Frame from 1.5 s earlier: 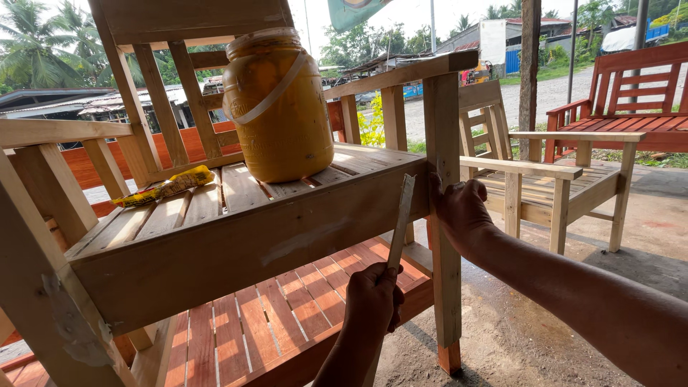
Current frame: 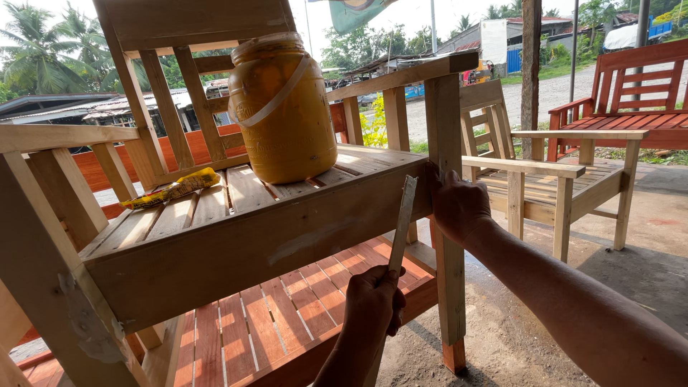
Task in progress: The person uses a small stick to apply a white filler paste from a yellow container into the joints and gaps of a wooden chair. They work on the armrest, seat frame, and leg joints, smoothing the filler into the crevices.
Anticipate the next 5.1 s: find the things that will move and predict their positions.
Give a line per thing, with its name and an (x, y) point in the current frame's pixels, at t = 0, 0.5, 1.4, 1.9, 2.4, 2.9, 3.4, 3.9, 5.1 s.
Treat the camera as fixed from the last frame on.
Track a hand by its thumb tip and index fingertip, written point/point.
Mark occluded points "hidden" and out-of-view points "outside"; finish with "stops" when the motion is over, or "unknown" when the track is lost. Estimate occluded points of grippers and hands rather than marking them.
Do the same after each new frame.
long flat applicator stick: (392, 277) (398, 278) (396, 282) (405, 277) (405, 277) (404, 283) (407, 289) (402, 285) (394, 284)
left hand: (394, 271)/(406, 274) (400, 271)/(411, 274) (399, 275)/(410, 279) (406, 267)/(419, 277) (407, 270)/(417, 277) (409, 277)/(416, 283) (411, 283)/(421, 288) (405, 277)/(418, 285) (397, 272)/(411, 284)
right hand: (440, 197)/(438, 173) (450, 184)/(430, 162) (455, 217)/(437, 193) (443, 235)/(423, 208) (436, 231)/(423, 202) (435, 230)/(426, 198) (439, 231)/(431, 193) (451, 231)/(429, 193) (450, 225)/(437, 204)

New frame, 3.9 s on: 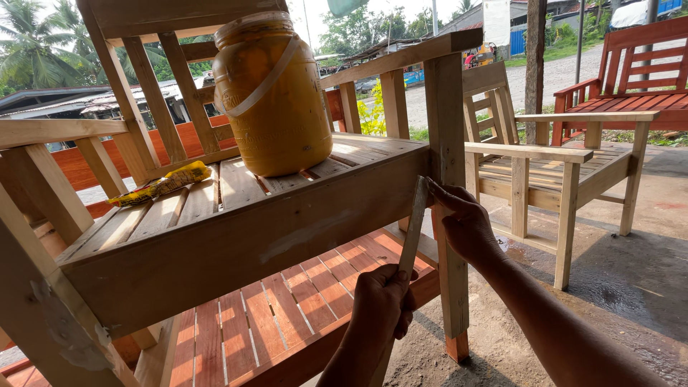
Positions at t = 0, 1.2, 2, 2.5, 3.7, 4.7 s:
long flat applicator stick: (402, 279) (393, 278) (384, 283) (379, 285) stops
left hand: (405, 271)/(419, 279) (396, 266)/(411, 278) (387, 272)/(402, 280) (380, 277)/(395, 283) (375, 276)/(391, 285) (375, 278)/(392, 286)
right hand: (453, 220)/(429, 181) (453, 214)/(438, 192) (465, 181)/(459, 166) (463, 184)/(450, 167) (465, 199)/(442, 169) (454, 195)/(433, 181)

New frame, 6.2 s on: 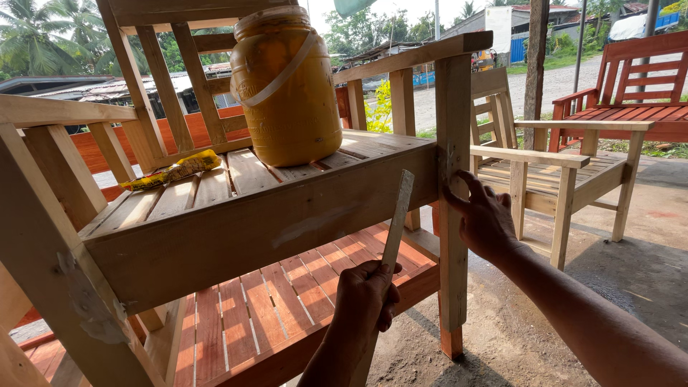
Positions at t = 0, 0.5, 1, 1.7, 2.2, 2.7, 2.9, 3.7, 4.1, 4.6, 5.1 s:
long flat applicator stick: (386, 270) (384, 271) (397, 278) (331, 306) (275, 314) (224, 287) (193, 248) (179, 200) (143, 122) (104, 109) (50, 96)
round translucent jar lid: (271, 16) (271, 16) (271, 16) (271, 16) (271, 16) (271, 16) (271, 16) (271, 16) (271, 16) (245, 101) (232, 110)
left hand: (388, 264)/(402, 273) (385, 265)/(400, 273) (397, 269)/(412, 278) (329, 298)/(349, 300) (272, 308)/(296, 307) (221, 278)/(243, 274) (192, 239)/(213, 237) (178, 193)/(194, 193) (148, 109)/(166, 122) (134, 93)/(137, 112) (130, 80)/(132, 95)
right hand: (470, 214)/(439, 184) (467, 207)/(436, 183) (472, 210)/(440, 193) (376, 224)/(347, 193) (316, 216)/(287, 202) (249, 178)/(216, 153) (222, 134)/(193, 101) (278, 41)/(269, 15) (256, 81)/(260, 42) (265, 104)/(268, 83) (269, 110)/(279, 93)

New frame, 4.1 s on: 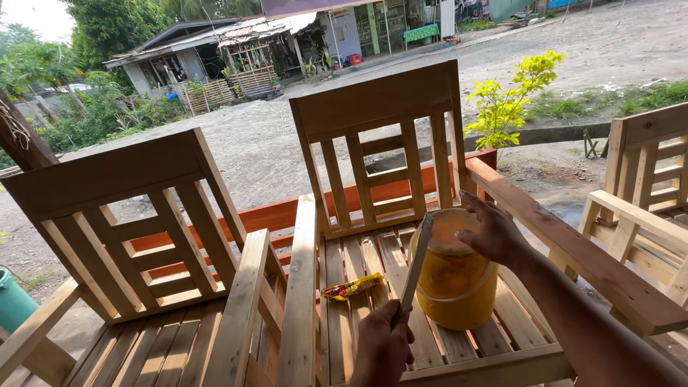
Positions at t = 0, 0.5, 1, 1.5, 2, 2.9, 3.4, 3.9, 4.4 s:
long flat applicator stick: (401, 319) (366, 284) (326, 256) (338, 244) (359, 192) (405, 217) (350, 202) (335, 203) (342, 218)
round translucent jar lid: (450, 230) (444, 246) (436, 257) (432, 257) (368, 355) hidden hidden hidden hidden
left hand: (404, 311)/(413, 316) (383, 271)/(381, 279) (369, 238)/(367, 244) (369, 227)/(369, 232) (419, 216)/(415, 214) (445, 249)/(446, 247) (391, 216)/(379, 221) (385, 202)/(374, 213) (386, 211)/(380, 217)
right hand: (458, 234)/(463, 189) (453, 226)/(453, 192) (453, 225)/(459, 196) (449, 221)/(457, 192) (496, 198)/(512, 170) (489, 207)/(500, 184) (495, 221)/(482, 209) (490, 237)/(472, 230) (485, 232)/(475, 224)

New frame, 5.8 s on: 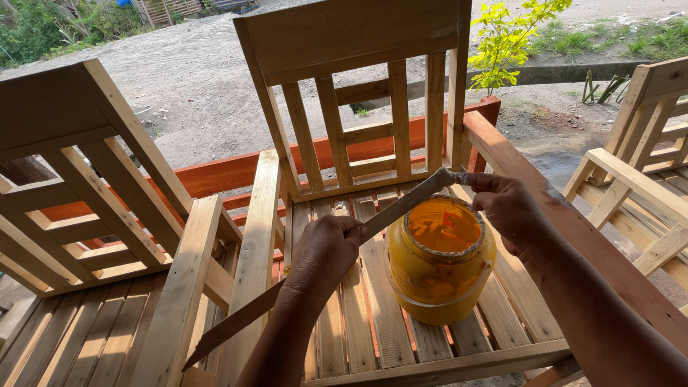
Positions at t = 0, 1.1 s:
long flat applicator stick: (328, 256) (381, 282)
left hand: (365, 226)/(366, 236) (399, 260)/(406, 268)
right hand: (473, 202)/(460, 182) (481, 223)/(464, 199)

